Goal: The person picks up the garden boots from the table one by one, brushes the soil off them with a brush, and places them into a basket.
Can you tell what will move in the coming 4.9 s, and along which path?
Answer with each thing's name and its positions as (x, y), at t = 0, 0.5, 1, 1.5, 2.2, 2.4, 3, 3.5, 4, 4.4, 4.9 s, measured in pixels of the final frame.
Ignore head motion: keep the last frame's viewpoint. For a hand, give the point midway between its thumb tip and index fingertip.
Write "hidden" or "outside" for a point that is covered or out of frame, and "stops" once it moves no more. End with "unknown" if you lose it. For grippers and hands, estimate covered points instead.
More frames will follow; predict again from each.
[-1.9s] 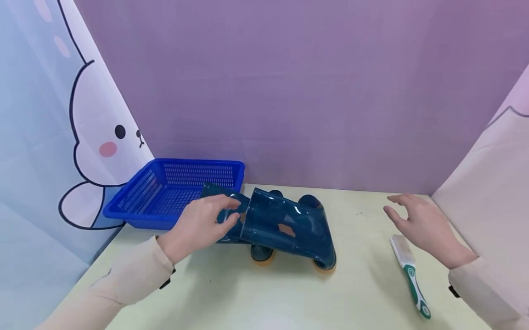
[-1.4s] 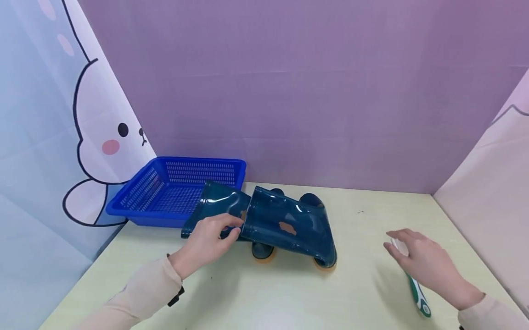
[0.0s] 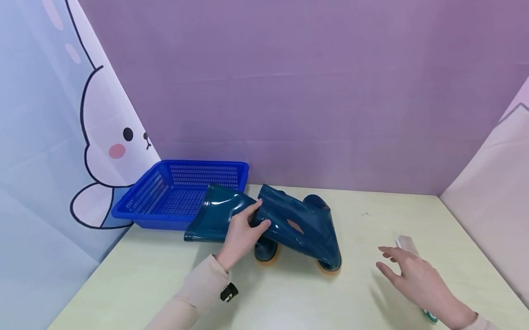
dark teal rubber boot: (300, 228) (304, 226) (304, 227) (305, 227) (304, 229) (303, 229) (308, 229) (314, 226) (327, 202) (339, 210) (333, 227)
white and green brush: (412, 258) (412, 258) (412, 258) (415, 274) (409, 270) (407, 266) (402, 263) (401, 255) (421, 250) (418, 244) (408, 264)
brown clump of soil: (295, 226) (298, 225) (301, 224) (301, 224) (299, 225) (298, 225) (303, 226) (317, 219) (333, 210) (346, 203) (328, 223)
left hand: (265, 210) (274, 202) (273, 207) (273, 207) (271, 208) (271, 208) (274, 212) (299, 195) (341, 157) (344, 159) (314, 187)
right hand: (377, 258) (385, 259) (419, 268) (414, 280) (409, 282) (411, 283) (403, 277) (397, 256) (412, 246) (413, 244) (404, 257)

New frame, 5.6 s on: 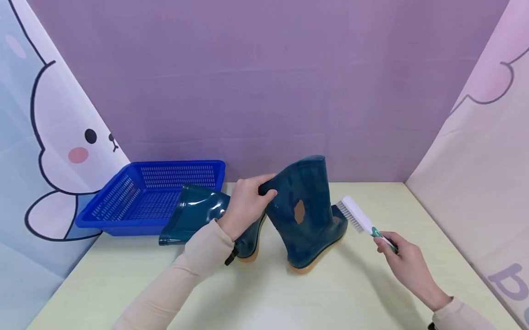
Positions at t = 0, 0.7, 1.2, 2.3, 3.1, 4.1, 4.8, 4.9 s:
dark teal rubber boot: (306, 215) (300, 219) (295, 223) (289, 233) stops
white and green brush: (371, 228) (358, 228) (337, 231) (322, 233) (300, 226) (311, 240) (315, 234) (310, 231)
brown clump of soil: (299, 212) (296, 216) (289, 220) (283, 232) (286, 233) (282, 237) (282, 233) (282, 232)
left hand: (276, 183) (266, 192) (257, 198) (248, 218) (250, 220) stops
right hand: (376, 238) (361, 238) (343, 240) (328, 242) (307, 235) (317, 249) (320, 242) (315, 240)

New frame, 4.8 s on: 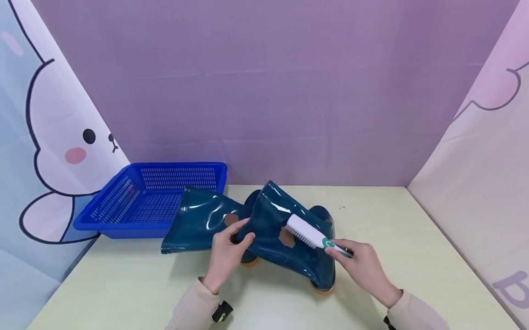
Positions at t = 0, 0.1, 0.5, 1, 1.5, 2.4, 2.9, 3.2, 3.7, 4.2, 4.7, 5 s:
white and green brush: (321, 239) (315, 236) (307, 236) (314, 242) (321, 243) (307, 237) (313, 241) (316, 242) (320, 243) (323, 241) (309, 235) (317, 241)
right hand: (325, 248) (320, 245) (312, 245) (321, 251) (327, 252) (313, 246) (320, 249) (322, 250) (327, 252) (330, 250) (316, 244) (324, 249)

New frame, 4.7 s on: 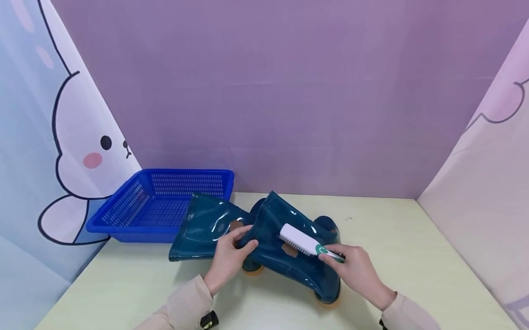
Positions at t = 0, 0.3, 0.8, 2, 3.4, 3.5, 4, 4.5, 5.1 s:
white and green brush: (313, 246) (321, 251) (327, 253) (313, 245) (326, 249) (325, 246) (324, 251) (330, 259) (332, 253)
right hand: (319, 255) (328, 261) (334, 263) (320, 255) (333, 258) (332, 255) (332, 260) (338, 267) (341, 263)

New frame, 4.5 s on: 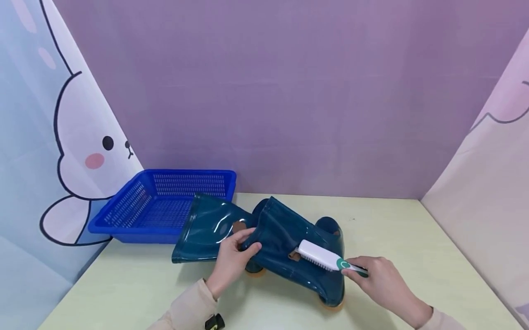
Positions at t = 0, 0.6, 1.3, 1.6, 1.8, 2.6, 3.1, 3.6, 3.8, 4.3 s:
white and green brush: (334, 260) (336, 255) (322, 252) (326, 258) (330, 260) (337, 265) (341, 263) (325, 253) (326, 259) (337, 264)
right hand: (342, 269) (345, 265) (330, 262) (335, 267) (338, 269) (345, 274) (347, 273) (332, 264) (332, 269) (344, 274)

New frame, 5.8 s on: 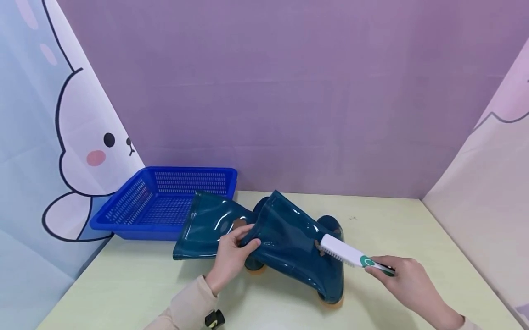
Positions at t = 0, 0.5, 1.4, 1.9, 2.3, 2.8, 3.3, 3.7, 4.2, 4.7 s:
dark teal rubber boot: (298, 247) (299, 246) (300, 246) (299, 246) (300, 245) (299, 246) (300, 245) (300, 245) (306, 243) (324, 222)
white and green brush: (358, 257) (360, 245) (359, 253) (375, 261) (374, 248) (372, 253) (385, 266) (394, 264) (389, 257) (404, 251)
brown clump of soil: (320, 247) (325, 245) (332, 242) (336, 241) (333, 238) (330, 234) (340, 248) (342, 267) (372, 300) (372, 300)
left hand: (257, 233) (257, 233) (258, 233) (258, 233) (258, 232) (257, 232) (258, 232) (258, 232) (266, 226) (320, 178)
right hand: (365, 266) (368, 257) (366, 263) (384, 271) (382, 258) (378, 262) (393, 277) (402, 275) (396, 267) (411, 263)

